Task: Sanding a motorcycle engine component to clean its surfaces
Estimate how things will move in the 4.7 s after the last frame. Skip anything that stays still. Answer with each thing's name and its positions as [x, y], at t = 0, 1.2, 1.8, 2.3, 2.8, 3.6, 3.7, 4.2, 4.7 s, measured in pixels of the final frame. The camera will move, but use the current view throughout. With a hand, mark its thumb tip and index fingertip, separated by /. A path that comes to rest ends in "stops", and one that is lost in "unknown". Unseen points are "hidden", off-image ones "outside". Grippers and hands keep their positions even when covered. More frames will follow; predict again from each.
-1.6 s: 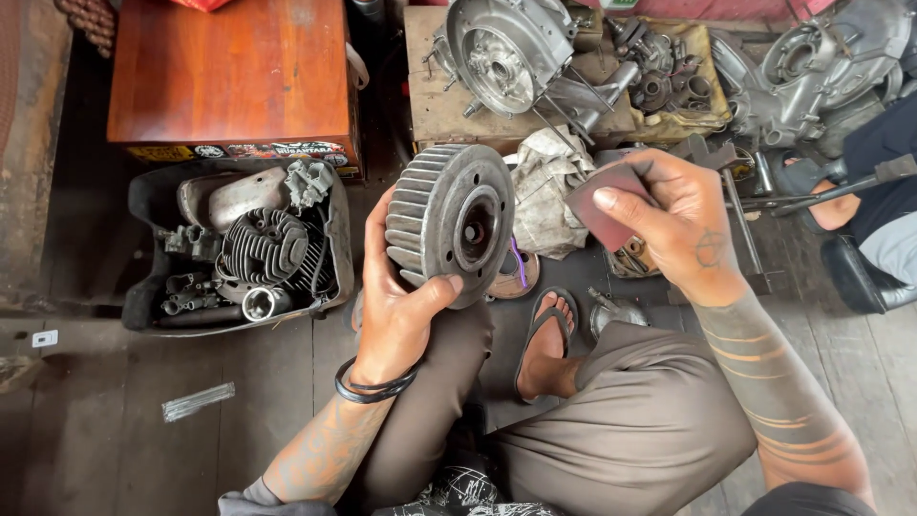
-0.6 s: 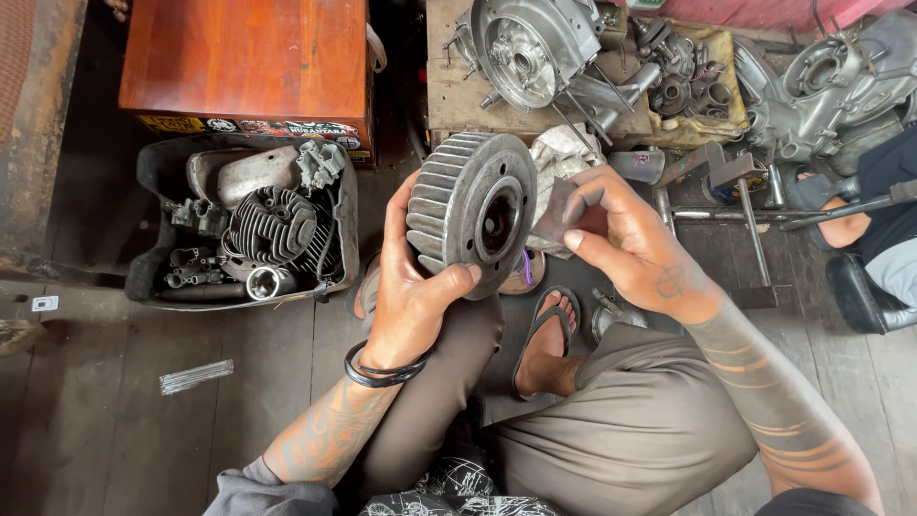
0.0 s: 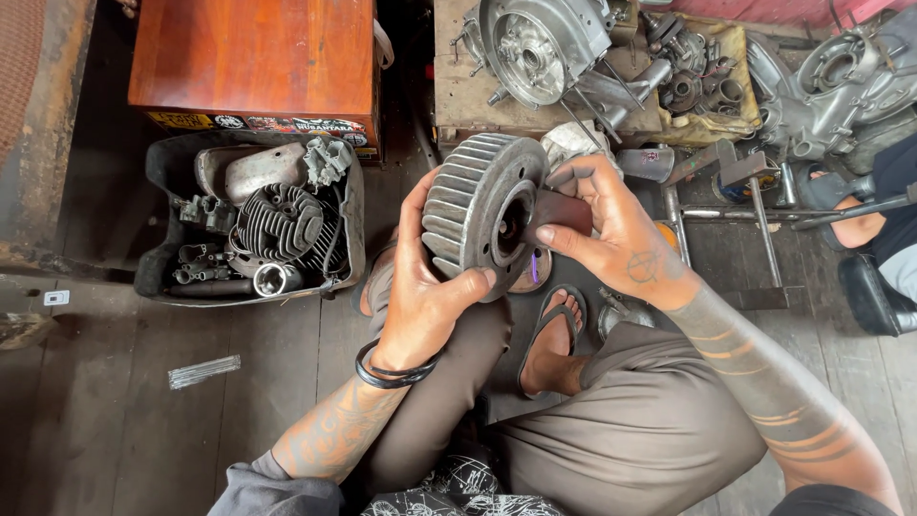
finned metal flywheel: [484, 215] [493, 208] [502, 211] [507, 211] [511, 213] [497, 209] stops
folded reddish sandpaper: [562, 216] [545, 205] [551, 239] [557, 236] [560, 220] [560, 208] [556, 224] [549, 230] [541, 238]
left hand: [494, 278]/[447, 166] [502, 277]/[456, 161] [502, 281]/[468, 157] [503, 279]/[479, 161] [501, 284]/[478, 164] [500, 279]/[470, 164] [501, 279]/[468, 161] [491, 283]/[465, 165] [495, 279]/[460, 162]
right hand: [538, 232]/[549, 180] [531, 209]/[561, 209] [523, 235]/[549, 239] [515, 239]/[565, 244] [535, 231]/[566, 229] [532, 206]/[575, 210] [514, 233]/[561, 246] [521, 231]/[555, 250] [505, 236]/[539, 264]

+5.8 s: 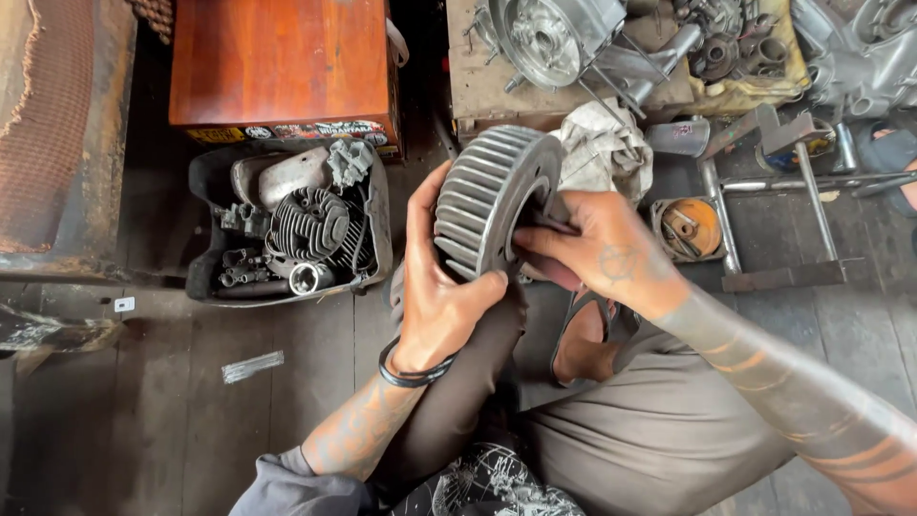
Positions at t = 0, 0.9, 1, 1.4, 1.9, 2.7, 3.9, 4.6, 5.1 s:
finned metal flywheel: [496, 201] [497, 202] [499, 207] [496, 206] [490, 202] [481, 198] [477, 200] [468, 203] [464, 207]
folded reddish sandpaper: [547, 235] [547, 233] [545, 239] [544, 235] [549, 214] [535, 220] [531, 240] [531, 224] [693, 159]
left hand: [499, 282]/[454, 167] [498, 276]/[449, 165] [498, 278]/[449, 167] [496, 279]/[447, 166] [494, 273]/[444, 160] [488, 268]/[432, 160] [479, 267]/[422, 163] [483, 272]/[421, 168] [467, 275]/[420, 175]
right hand: [512, 243]/[547, 256] [515, 235]/[545, 247] [509, 244]/[547, 258] [507, 238]/[543, 251] [520, 210]/[554, 215] [500, 220]/[516, 233] [494, 231]/[526, 257] [494, 229]/[528, 233] [701, 159]/[711, 146]

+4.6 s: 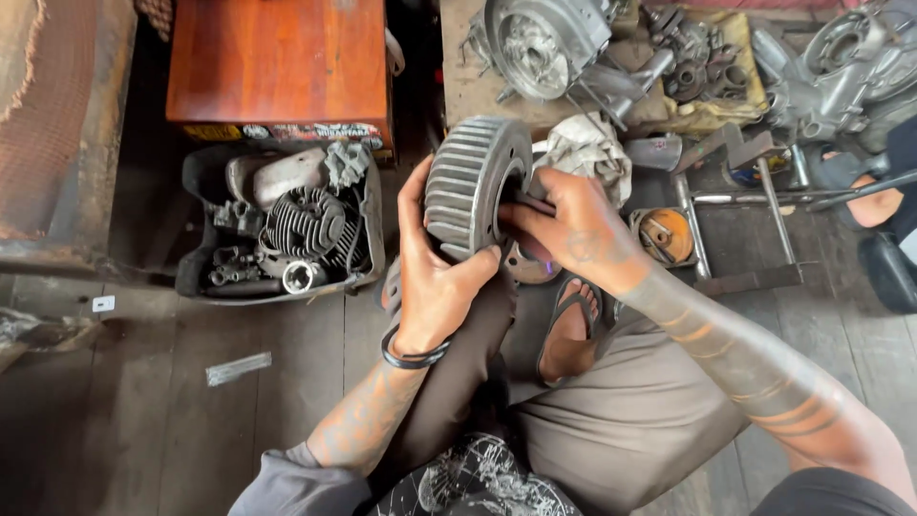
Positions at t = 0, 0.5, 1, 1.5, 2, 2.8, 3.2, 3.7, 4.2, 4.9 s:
folded reddish sandpaper: [530, 212] [675, 153] [726, 190] [687, 195] [632, 195] [575, 207] [529, 236] [539, 244] [548, 215] [567, 212]
left hand: [490, 251]/[434, 155] [475, 254]/[432, 161] [479, 249]/[439, 156] [484, 248]/[446, 154] [482, 249]/[439, 152] [464, 267]/[438, 165] [463, 262]/[435, 165] [471, 263]/[446, 165] [468, 259]/[445, 167] [483, 262]/[457, 166]
right hand: [496, 216]/[527, 220] [682, 152]/[690, 141] [770, 148]/[676, 146] [730, 181]/[665, 168] [632, 196]/[615, 172] [567, 204]/[555, 185] [536, 231]/[510, 206] [551, 250]/[517, 233] [543, 243]/[525, 204] [551, 200]/[571, 191]

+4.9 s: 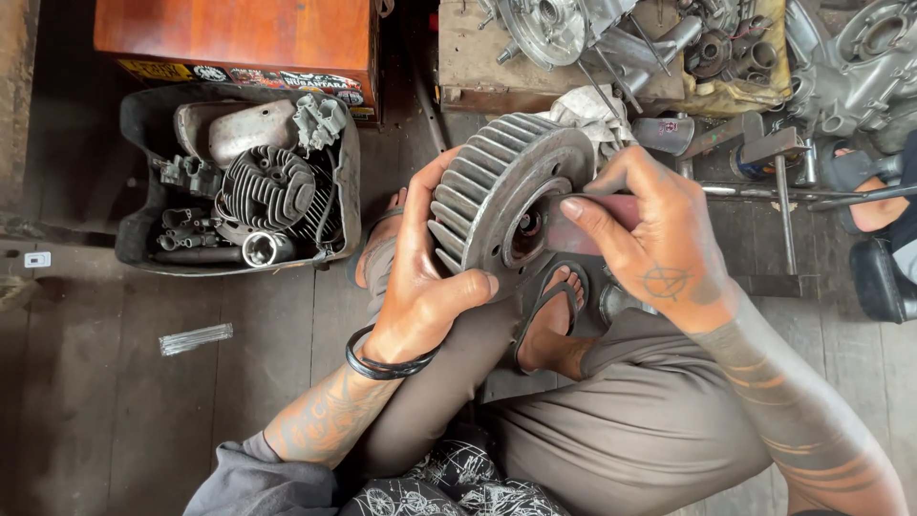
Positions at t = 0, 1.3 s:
right hand: [573, 207]/[599, 201] [578, 215]/[603, 220]

